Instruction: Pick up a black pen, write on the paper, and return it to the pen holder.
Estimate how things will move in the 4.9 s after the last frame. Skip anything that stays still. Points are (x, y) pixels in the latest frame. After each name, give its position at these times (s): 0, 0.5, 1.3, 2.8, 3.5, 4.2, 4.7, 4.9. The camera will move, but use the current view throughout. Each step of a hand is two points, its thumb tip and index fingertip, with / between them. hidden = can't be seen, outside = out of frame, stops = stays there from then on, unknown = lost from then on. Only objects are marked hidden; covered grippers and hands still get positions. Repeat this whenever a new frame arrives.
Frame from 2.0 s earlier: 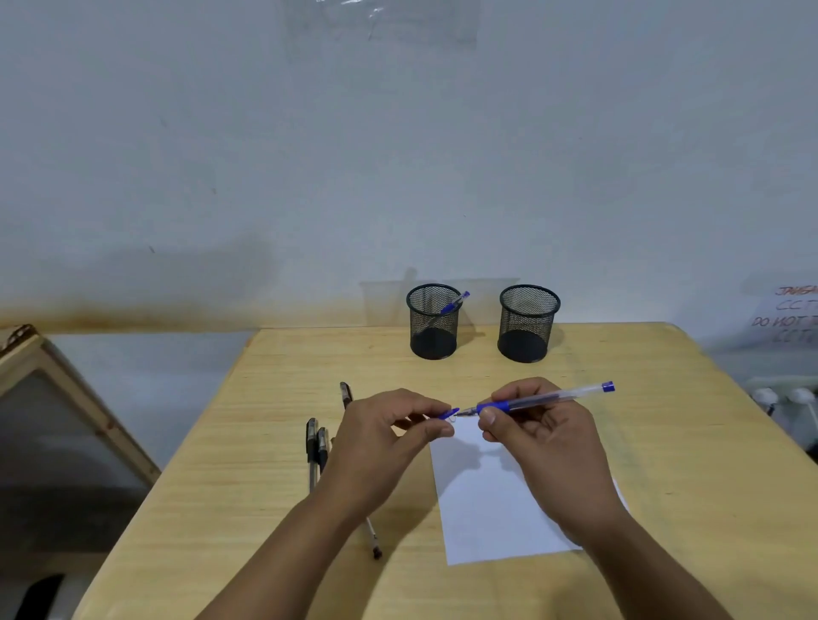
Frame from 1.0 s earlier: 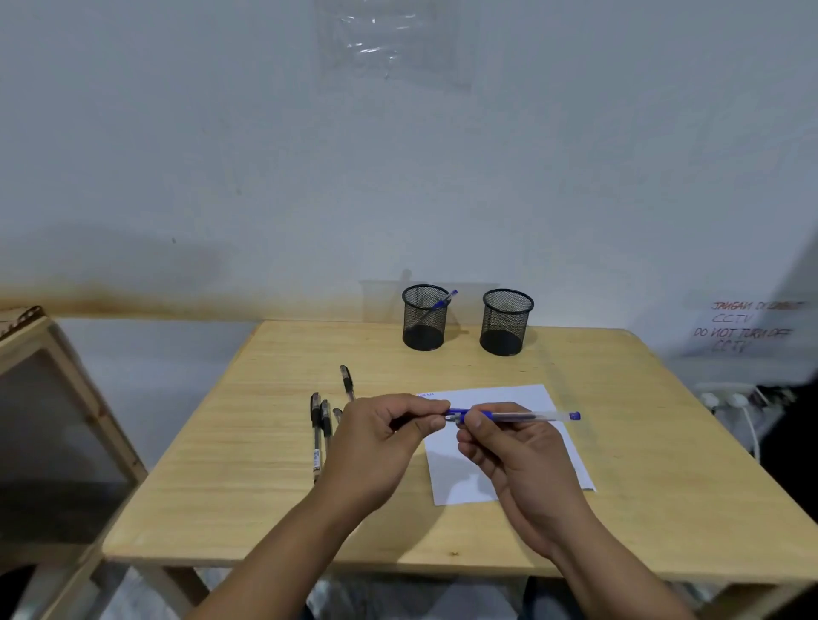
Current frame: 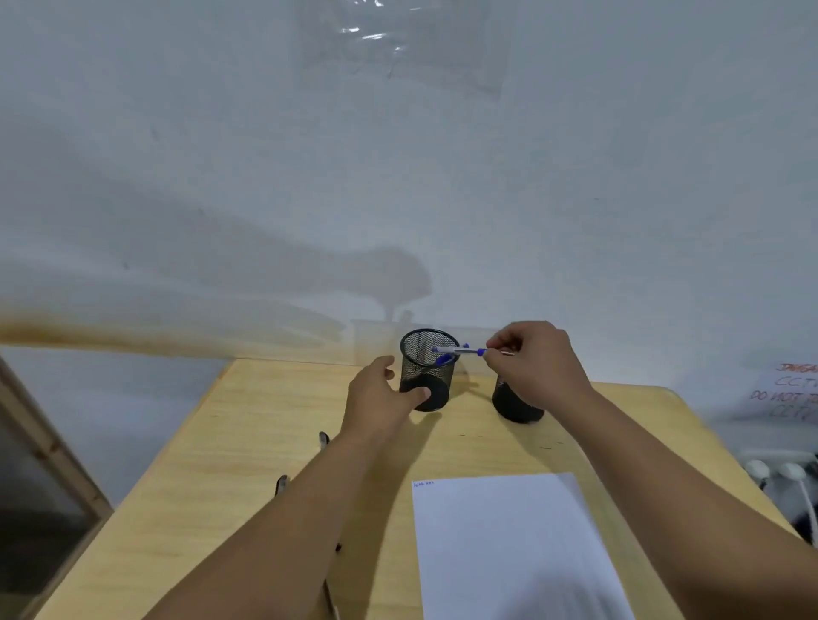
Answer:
blue pen: (470, 350) (446, 356) (440, 360) stops
black pen with clear barrel: (325, 441) (325, 441) (342, 486) (456, 505) (500, 536) (537, 478) (501, 465) (504, 463)
clear pen cap with black clip: hidden hidden (325, 459) (418, 503) (361, 478) stops
left hand: (429, 388)/(392, 357) (422, 380)/(400, 359) (320, 450)/(340, 444) (420, 498)/(430, 493) (367, 474)/(362, 457) (445, 541)/(437, 512) (444, 558)/(440, 508) (445, 557)/(441, 512)
right hand: (489, 350)/(485, 351) (448, 347)/(460, 330) (335, 499)/(333, 493) (429, 506)/(436, 513) (485, 507)/(476, 490) (494, 486)/(493, 474) (457, 473)/(462, 470) (460, 472)/(465, 471)

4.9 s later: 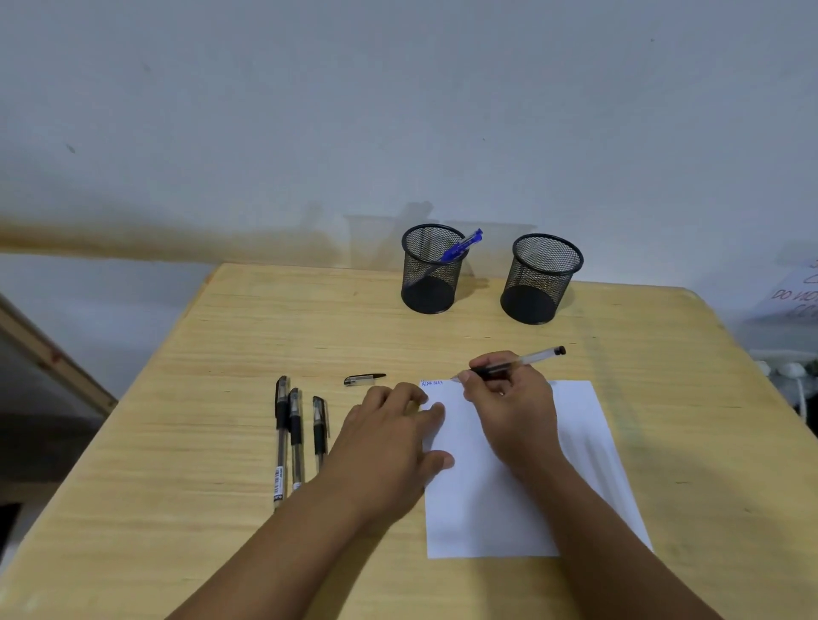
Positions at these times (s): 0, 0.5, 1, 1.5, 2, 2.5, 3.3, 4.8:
black pen with clear barrel: (510, 364) (518, 362) (518, 364) (513, 368) (512, 369) (515, 367) (516, 366) (547, 381)
left hand: (450, 449)/(446, 409) (459, 452)/(452, 401) (457, 455)/(447, 410) (453, 458)/(442, 416) (453, 457)/(442, 417) (454, 456)/(442, 416) (454, 457)/(441, 416) (371, 379)/(375, 342)
right hand: (466, 371)/(472, 370) (474, 374)/(478, 371) (471, 371)/(481, 372) (468, 372)/(475, 378) (468, 374)/(476, 380) (471, 373)/(478, 377) (474, 373)/(482, 376) (495, 391)/(500, 387)

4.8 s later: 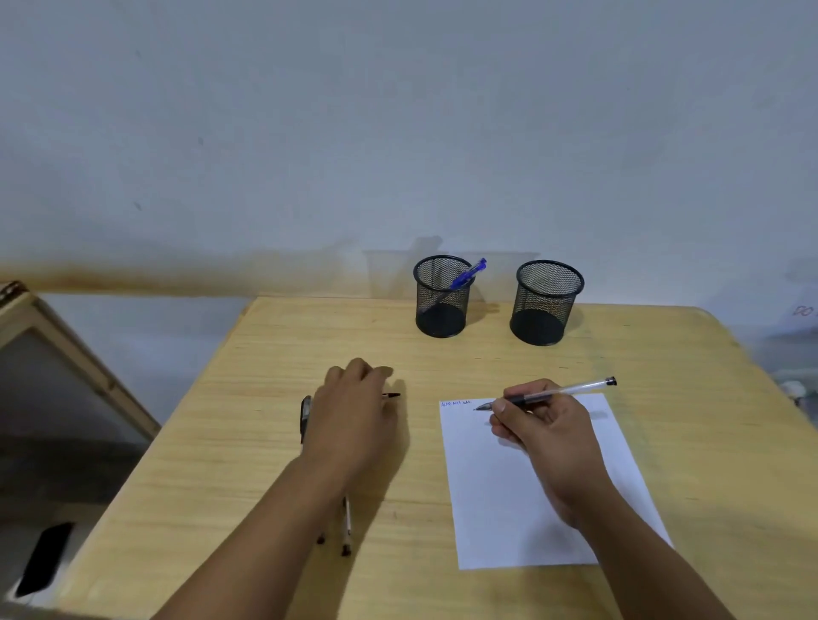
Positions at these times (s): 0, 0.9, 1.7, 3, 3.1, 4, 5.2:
black pen with clear barrel: (547, 395) (553, 391) (521, 404) (461, 280) (460, 280) (453, 286) (453, 286)
black pen with barcode label: (346, 511) (346, 511) (346, 511) (346, 511) (346, 511) (354, 489) (467, 423)
clear pen cap with black clip: (387, 395) (455, 403) (458, 410) hidden hidden hidden hidden
clear pen cap with black clip: (343, 425) (343, 425) (343, 425) hidden hidden (343, 433) (429, 411)
left hand: (386, 397)/(390, 363) (458, 416)/(458, 409) (459, 415)/(466, 418) (448, 305)/(422, 283) (443, 307)/(416, 281) (354, 408)/(365, 404) (431, 407)/(439, 405)
right hand: (498, 406)/(503, 401) (508, 396)/(506, 395) (479, 410)/(479, 406) (452, 262)/(466, 263) (459, 250)/(475, 248) (342, 467)/(346, 459) (440, 414)/(438, 418)

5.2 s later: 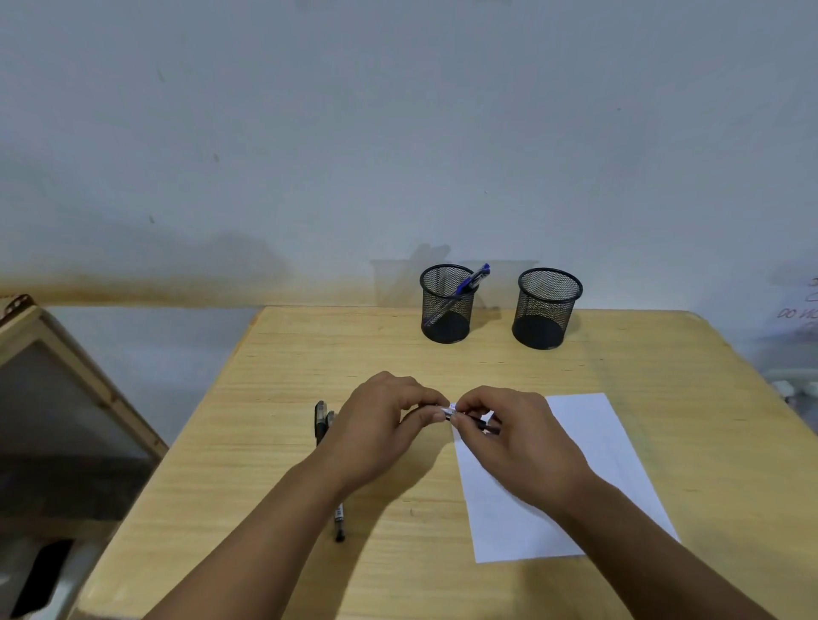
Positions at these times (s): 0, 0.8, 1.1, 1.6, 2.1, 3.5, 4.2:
black pen with barcode label: (478, 423) (540, 441) (546, 423) (542, 378) (531, 363) stops
clear pen cap with black clip: (444, 410) (411, 393) (406, 387) stops
left hand: (445, 406)/(453, 405) (415, 394)/(412, 401) (455, 425)/(448, 390) (469, 449)/(461, 422) stops
right hand: (454, 413)/(452, 417) (521, 417)/(515, 399) (539, 412)/(523, 396) (508, 395)/(505, 390) (500, 386)/(504, 394) stops

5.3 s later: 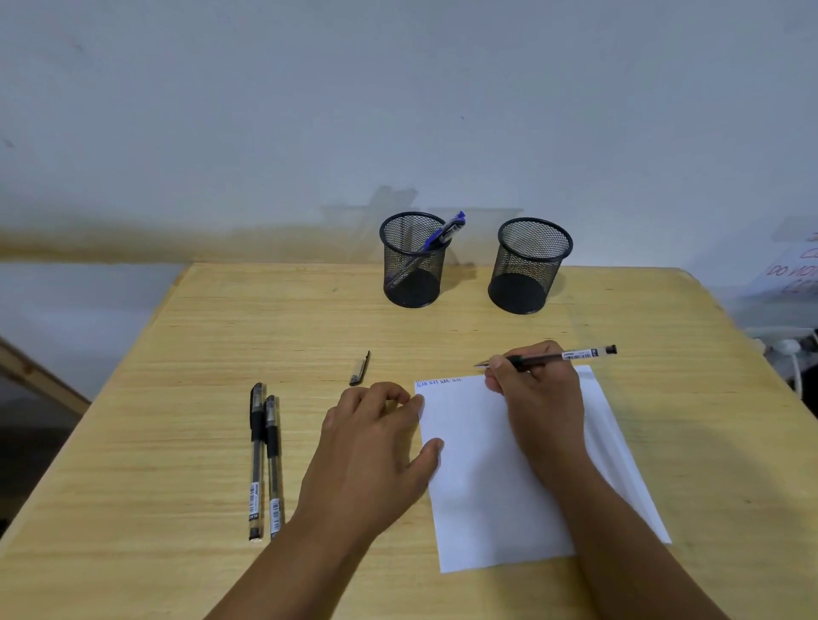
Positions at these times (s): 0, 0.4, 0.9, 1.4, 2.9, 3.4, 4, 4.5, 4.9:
black pen with barcode label: (547, 358) (577, 368) (586, 404) (582, 402) (598, 249) (548, 250) (540, 259) stops
black pen with barcode label: (275, 470) (275, 470) (275, 470) (275, 470) (275, 470) (275, 470) (275, 470) (275, 470) (260, 482)
black pen with barcode label: (257, 460) (257, 460) (257, 460) (257, 460) (257, 460) (257, 460) (257, 460) (257, 460) (216, 491)
clear pen cap with black clip: (360, 368) (360, 368) (376, 371) (464, 397) hidden hidden hidden hidden hidden
left hand: (436, 440)/(424, 403) (434, 417)/(415, 391) (367, 369)/(369, 365) (458, 398)/(467, 393) (529, 318)/(516, 298) (548, 265)/(506, 247) (428, 353)/(430, 335) (256, 394)/(298, 382) (259, 409)/(275, 424)
right hand: (498, 357)/(497, 364) (522, 365)/(527, 367) (526, 403)/(533, 402) (517, 402)/(528, 397) (613, 270)/(602, 263) (558, 245)/(556, 240) (492, 329)/(487, 312) (252, 479)/(286, 465) (308, 471)/(315, 470)

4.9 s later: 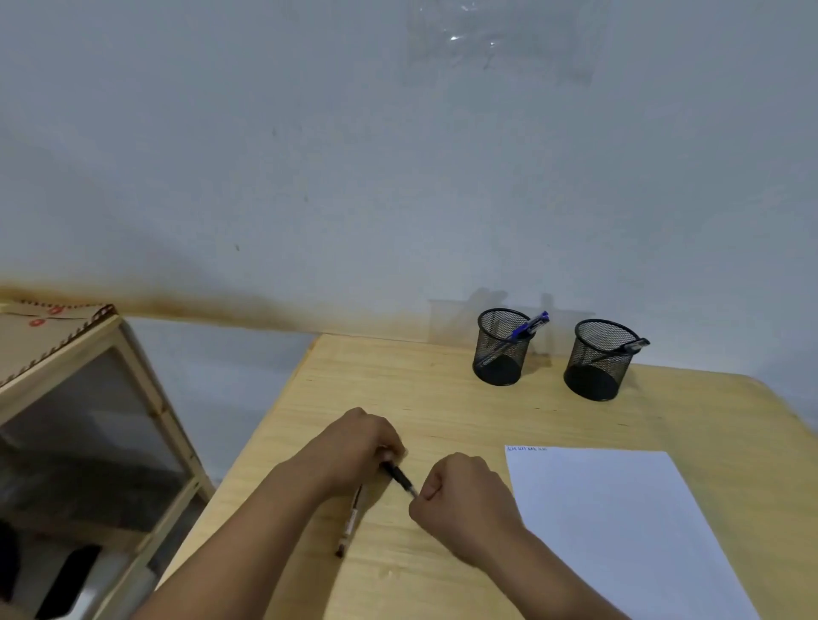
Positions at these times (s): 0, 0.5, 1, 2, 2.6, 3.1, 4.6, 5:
black pen with barcode label: (412, 491) (469, 468) (542, 471) (631, 506) (624, 425) (611, 430) (650, 436) (663, 465)
black pen with barcode label: (354, 509) (349, 497) (344, 485) stops
clear pen cap with black clip: (387, 467) (436, 450) (502, 456) (483, 439) stops
left hand: (381, 450)/(392, 465) (434, 439)/(445, 435) (499, 448)/(510, 448) (539, 502)/(527, 465) (546, 512)/(528, 472) (542, 513)/(523, 474) (534, 499)/(525, 478) (482, 441)/(478, 447)
right hand: (426, 504)/(428, 506) (479, 481)/(473, 474) (511, 458)/(510, 461) (628, 483)/(610, 456) (583, 430)/(579, 423) (568, 435)/(568, 440) (596, 436)/(598, 430) (602, 469)/(604, 461)

